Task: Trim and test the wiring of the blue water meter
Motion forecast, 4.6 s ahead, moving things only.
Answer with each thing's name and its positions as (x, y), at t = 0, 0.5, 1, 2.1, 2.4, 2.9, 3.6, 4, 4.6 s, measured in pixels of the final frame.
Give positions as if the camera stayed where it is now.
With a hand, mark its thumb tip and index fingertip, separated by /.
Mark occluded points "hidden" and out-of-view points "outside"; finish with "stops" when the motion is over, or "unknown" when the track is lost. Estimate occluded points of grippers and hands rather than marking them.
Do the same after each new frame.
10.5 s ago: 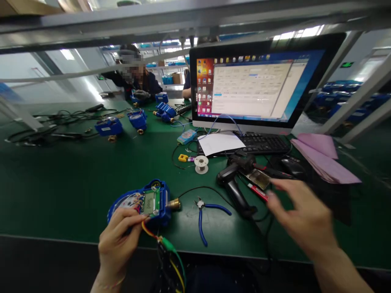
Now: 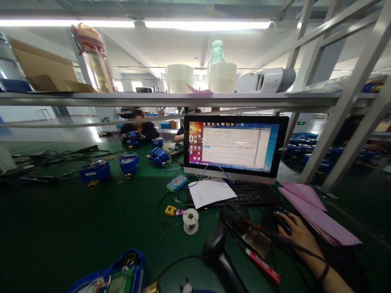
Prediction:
red lighter: (263, 266) (263, 266) (263, 266) (263, 266) (263, 266) (258, 263) outside outside outside
right hand: (280, 224)/(281, 215) (294, 221)/(293, 213) outside outside outside (261, 273)/(260, 264) outside outside outside

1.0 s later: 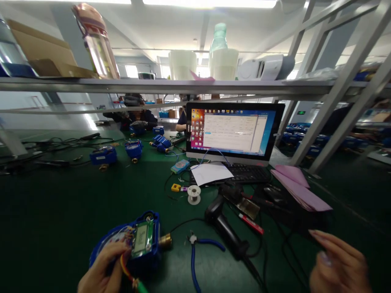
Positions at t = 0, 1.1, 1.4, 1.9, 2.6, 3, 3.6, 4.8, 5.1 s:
red lighter: (251, 224) (251, 224) (251, 224) (248, 223) (197, 287) (204, 287) (201, 285) (242, 225) (242, 225)
test cable with yellow and green leads: hidden outside outside outside outside outside outside (211, 232) (211, 232)
right hand: (318, 253)/(316, 242) (205, 275)/(206, 247) (200, 276)/(204, 241) (250, 228)/(250, 223) outside (204, 256)/outside (198, 261)/outside (235, 236)/(237, 223) (231, 238)/(233, 226)

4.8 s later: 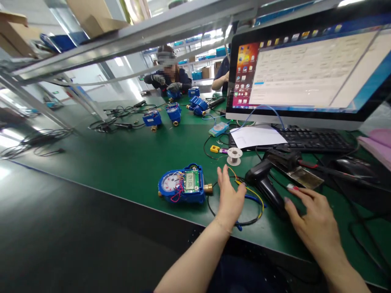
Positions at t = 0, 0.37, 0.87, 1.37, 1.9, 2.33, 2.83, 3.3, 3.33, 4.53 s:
blue-handled wire cutters: (246, 203) (246, 203) (246, 203) (246, 203) (246, 203) (246, 203) (246, 203) (246, 203) (246, 203) (227, 198)
left hand: (241, 185)/(227, 166) (179, 188)/(172, 178) (192, 207)/(180, 168) (173, 179)/(174, 176) (169, 169)/(169, 172) (169, 172)/(168, 170) (167, 200)/(174, 173) (176, 196)/(169, 175) (177, 196)/(169, 175) (181, 182)/(180, 180)
right hand: (287, 200)/(289, 189) (281, 201)/(284, 191) (270, 205)/(273, 195) (256, 203)/(256, 193) (215, 201)/(213, 193) (213, 203)/(210, 195) (264, 208)/(261, 198) unknown

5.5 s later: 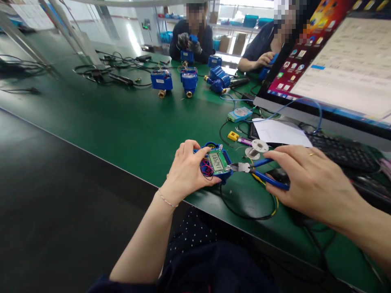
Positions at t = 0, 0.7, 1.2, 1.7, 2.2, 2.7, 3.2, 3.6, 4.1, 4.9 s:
blue-handled wire cutters: (257, 170) (247, 175) (245, 171) (245, 174) (242, 169) (240, 156) stops
left hand: (217, 180)/(209, 150) (219, 183)/(211, 140) (219, 183)/(211, 139) (219, 183)/(206, 142) (218, 181)/(210, 142) (218, 167)/(213, 141) stops
right hand: (268, 178)/(263, 157) (258, 179)/(252, 165) (257, 176)/(251, 162) (258, 176)/(251, 165) (253, 171)/(247, 160) (249, 159)/(243, 149) (248, 158)/(243, 151) (248, 156)/(247, 151) (246, 158)/(243, 148) (245, 159)/(240, 148)

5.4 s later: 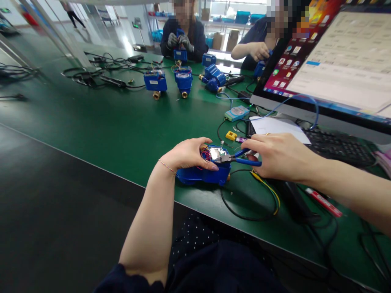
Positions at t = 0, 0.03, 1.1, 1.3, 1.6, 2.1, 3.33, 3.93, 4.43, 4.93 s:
blue water meter with open LCD board: (205, 167) (205, 167) (204, 167) (205, 167) (205, 167) (204, 167) (204, 167) (206, 172) (207, 177) (206, 176)
blue-handled wire cutters: (238, 158) (238, 158) (238, 158) (237, 159) (238, 163) (239, 162) (258, 150) (318, 201) (386, 257) (256, 204)
right hand: (250, 157)/(245, 153) (248, 158)/(243, 152) (245, 160)/(241, 151) (245, 160)/(246, 153) (248, 161)/(249, 156) (244, 163)/(246, 153) (254, 158)/(254, 149) unknown

